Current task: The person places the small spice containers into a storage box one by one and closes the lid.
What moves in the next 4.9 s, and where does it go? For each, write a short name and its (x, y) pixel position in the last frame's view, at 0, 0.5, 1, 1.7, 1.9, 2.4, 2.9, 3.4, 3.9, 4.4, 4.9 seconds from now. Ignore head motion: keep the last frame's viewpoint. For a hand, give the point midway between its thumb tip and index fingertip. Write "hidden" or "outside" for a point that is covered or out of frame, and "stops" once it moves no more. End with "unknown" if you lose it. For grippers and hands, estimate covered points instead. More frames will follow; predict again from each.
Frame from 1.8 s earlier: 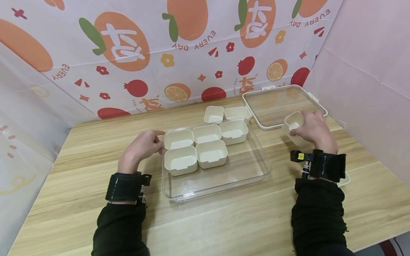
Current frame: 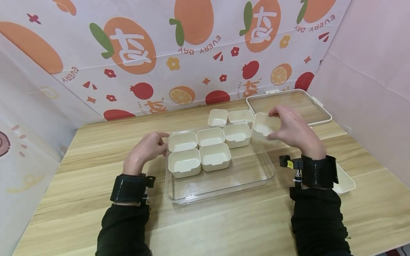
cream rectangular spice container: (265, 127) (256, 129) (248, 135) (241, 143) (241, 144) (241, 147) (241, 149) (241, 152) stops
right hand: (258, 127) (250, 130) (241, 135) (235, 146) (236, 146) (235, 147) (234, 147) (229, 147) (227, 146) (228, 147) (223, 147)

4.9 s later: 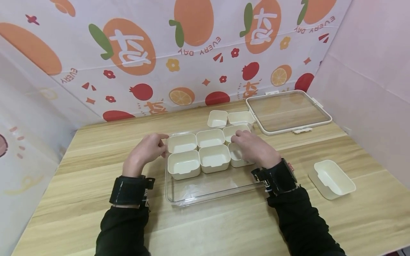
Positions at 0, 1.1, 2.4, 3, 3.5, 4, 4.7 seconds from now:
cream rectangular spice container: (334, 179) (334, 179) (334, 179) (317, 178) (292, 156) (293, 154) (294, 153)
right hand: (223, 148) (244, 138) (299, 150) (305, 160) (277, 147) (284, 150) (282, 147)

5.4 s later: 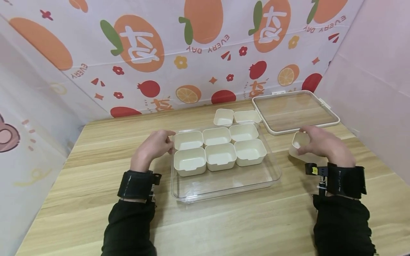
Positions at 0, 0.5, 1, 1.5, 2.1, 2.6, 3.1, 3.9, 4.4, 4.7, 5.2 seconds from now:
cream rectangular spice container: (302, 145) (292, 135) (263, 138) (237, 145) (220, 149) (211, 154) (200, 163) (192, 176) (186, 182) stops
right hand: (287, 142) (276, 133) (247, 135) (220, 143) (202, 149) (194, 153) (182, 164) (175, 179) (170, 185) stops

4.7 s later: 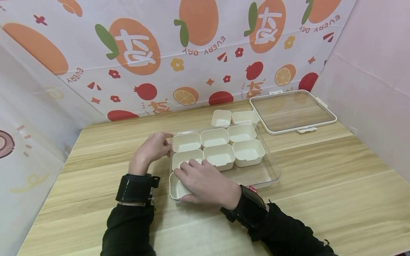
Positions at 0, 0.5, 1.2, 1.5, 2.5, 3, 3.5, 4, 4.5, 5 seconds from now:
right hand: (168, 189) (169, 191) (170, 191) (171, 192) (170, 191) (170, 192) (170, 183) (186, 157) (211, 129) (227, 118)

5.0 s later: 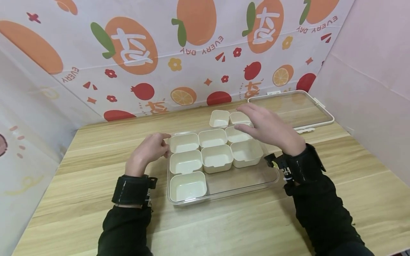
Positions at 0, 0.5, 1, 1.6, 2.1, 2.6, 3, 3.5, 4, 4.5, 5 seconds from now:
right hand: (226, 119) (237, 113) (242, 110) (243, 114) (242, 115) stops

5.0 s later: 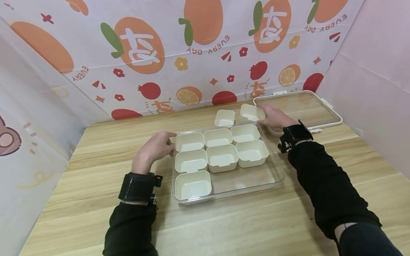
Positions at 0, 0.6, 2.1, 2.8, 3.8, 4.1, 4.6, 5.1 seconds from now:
cream rectangular spice container: (252, 113) (253, 104) (252, 115) (250, 126) (243, 134) (238, 140) (233, 150) (230, 159)
right hand: (247, 113) (248, 103) (247, 114) (244, 126) (236, 135) (231, 141) (227, 149) (224, 158)

